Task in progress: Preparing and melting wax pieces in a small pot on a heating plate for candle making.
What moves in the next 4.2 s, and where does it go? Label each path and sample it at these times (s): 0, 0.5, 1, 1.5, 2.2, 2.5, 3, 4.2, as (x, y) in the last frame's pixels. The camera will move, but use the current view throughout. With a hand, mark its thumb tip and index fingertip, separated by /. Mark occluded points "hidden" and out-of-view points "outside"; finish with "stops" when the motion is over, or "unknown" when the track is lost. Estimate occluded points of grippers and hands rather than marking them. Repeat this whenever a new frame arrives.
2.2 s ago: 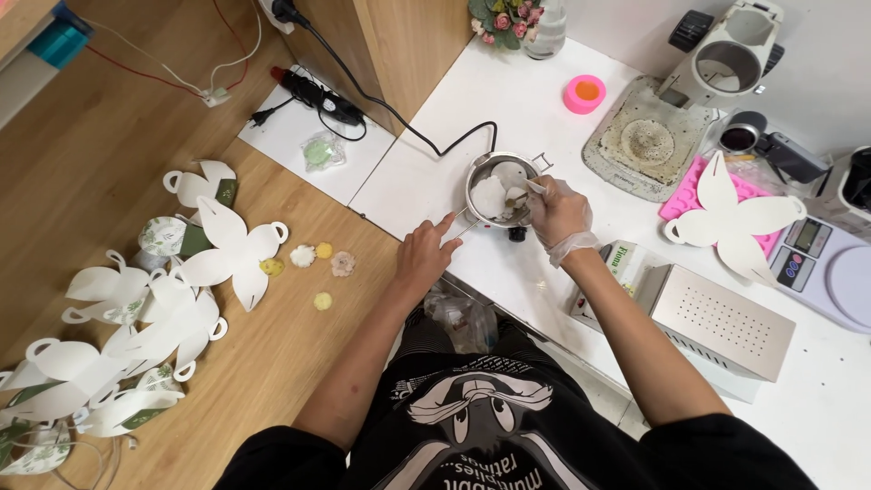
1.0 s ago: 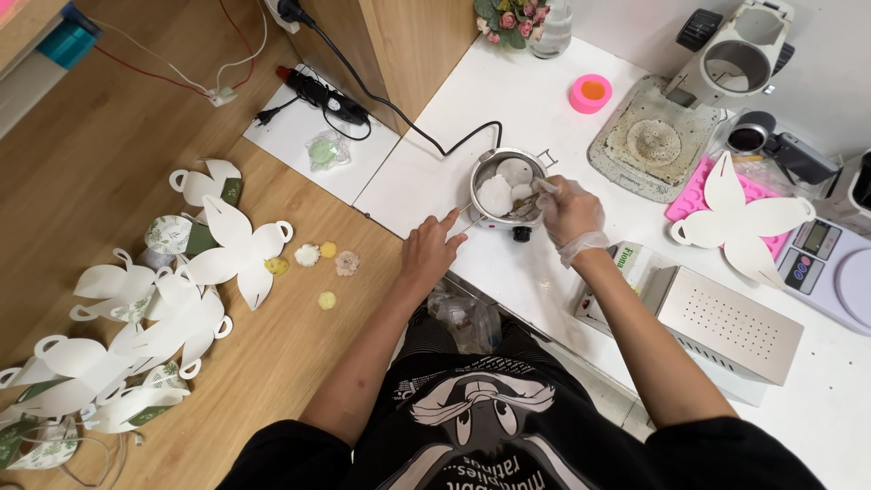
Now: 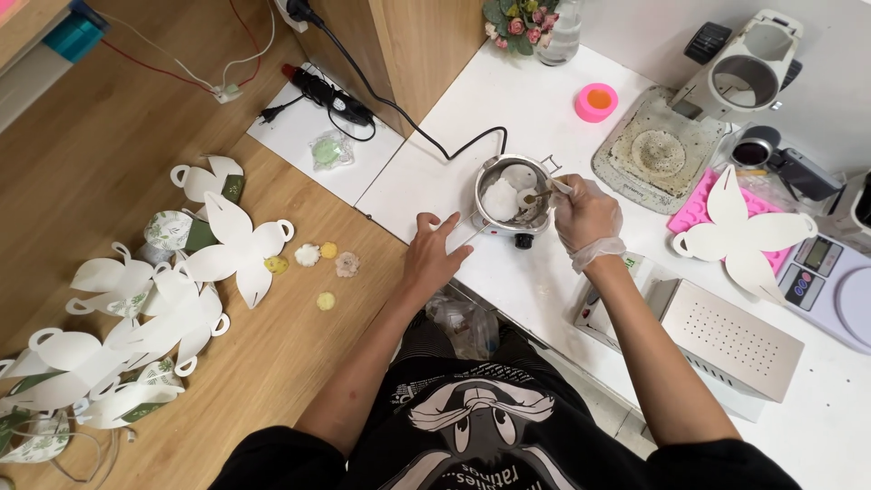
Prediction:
small metal stirring spoon: (544, 195) (554, 190) (536, 203) (513, 190) (536, 175) (525, 178) (546, 175) (519, 188)
left hand: (469, 249)/(456, 217) (410, 368)/(390, 354) (436, 333)/(415, 321) (463, 247)/(448, 215) (463, 245)/(453, 223) stops
right hand: (559, 189)/(556, 185) (568, 193)/(561, 183) (542, 204)/(537, 195) (526, 195)/(519, 183) (539, 173)/(538, 176) (537, 186)/(528, 173) (554, 179)/(552, 175) (529, 183)/(524, 182)

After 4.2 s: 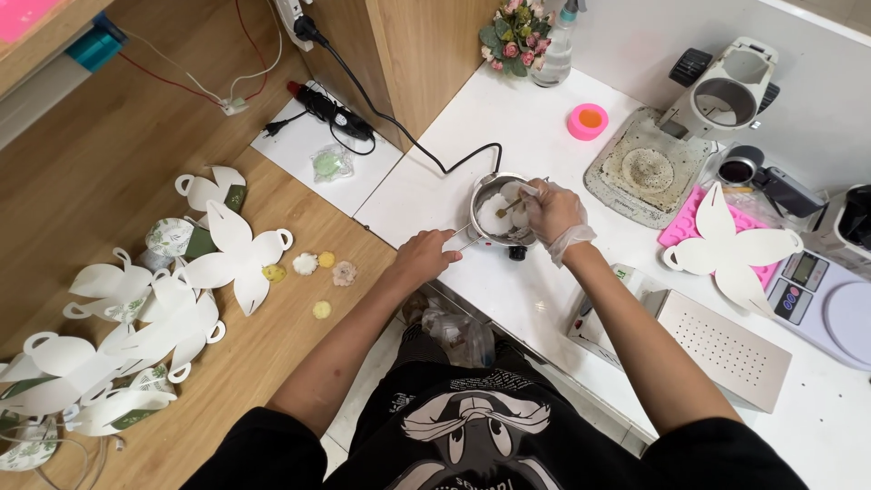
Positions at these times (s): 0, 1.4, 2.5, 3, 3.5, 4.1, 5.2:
small metal stirring spoon: (516, 203) (533, 183) (527, 187) (530, 180) (518, 191) (537, 213) (535, 217)
right hand: (525, 198)/(521, 197) (537, 166)/(527, 175) (532, 167)/(524, 175) (528, 170)/(521, 182) (520, 171)/(514, 183) (547, 220)/(537, 210) (544, 220)/(535, 210)

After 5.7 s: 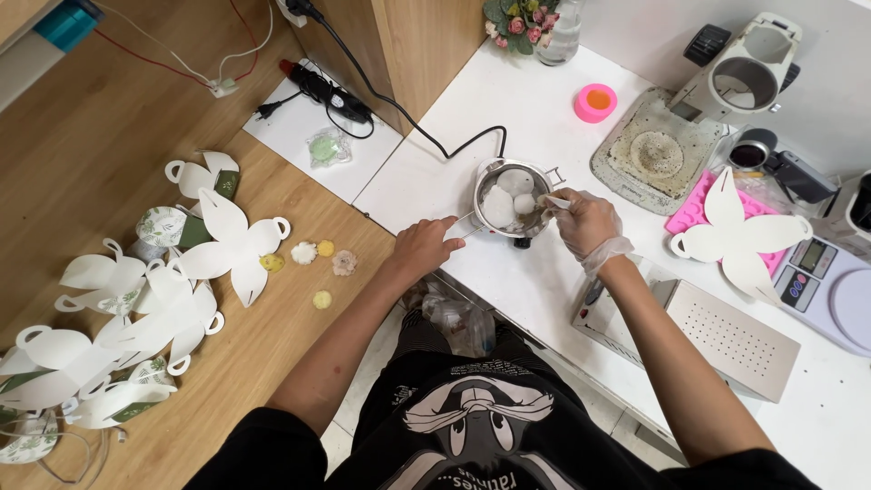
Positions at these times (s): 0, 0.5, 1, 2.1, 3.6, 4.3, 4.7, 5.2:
small metal stirring spoon: (543, 206) (539, 209) (531, 211) (539, 206) (535, 208) (559, 185) (552, 195) (566, 197)
right hand: (554, 207)/(544, 200) (546, 213)/(536, 205) (547, 210)/(540, 203) (553, 204)/(544, 197) (548, 208)/(540, 199) (567, 188)/(560, 185) (571, 179)/(562, 189) (579, 185)/(573, 189)

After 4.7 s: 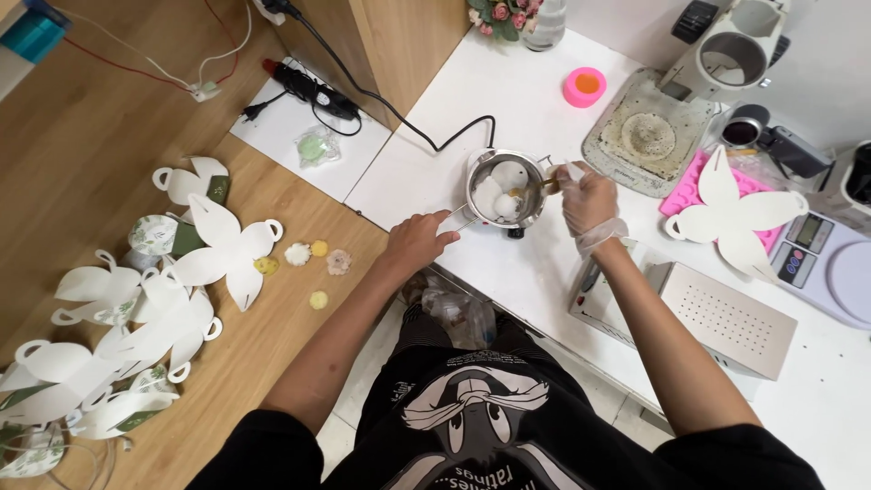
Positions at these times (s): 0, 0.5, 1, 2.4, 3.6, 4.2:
small metal stirring spoon: (543, 184) (557, 186) (551, 195) (530, 186) (512, 185) (510, 190)
left hand: (458, 237)/(447, 216) (457, 237)/(444, 215) (462, 239)/(447, 201) (446, 242)/(430, 213) stops
right hand: (561, 166)/(553, 177) (569, 173)/(563, 177) (564, 188)/(560, 187) (542, 188)/(538, 180) (523, 183)/(519, 178) (520, 185)/(517, 180)

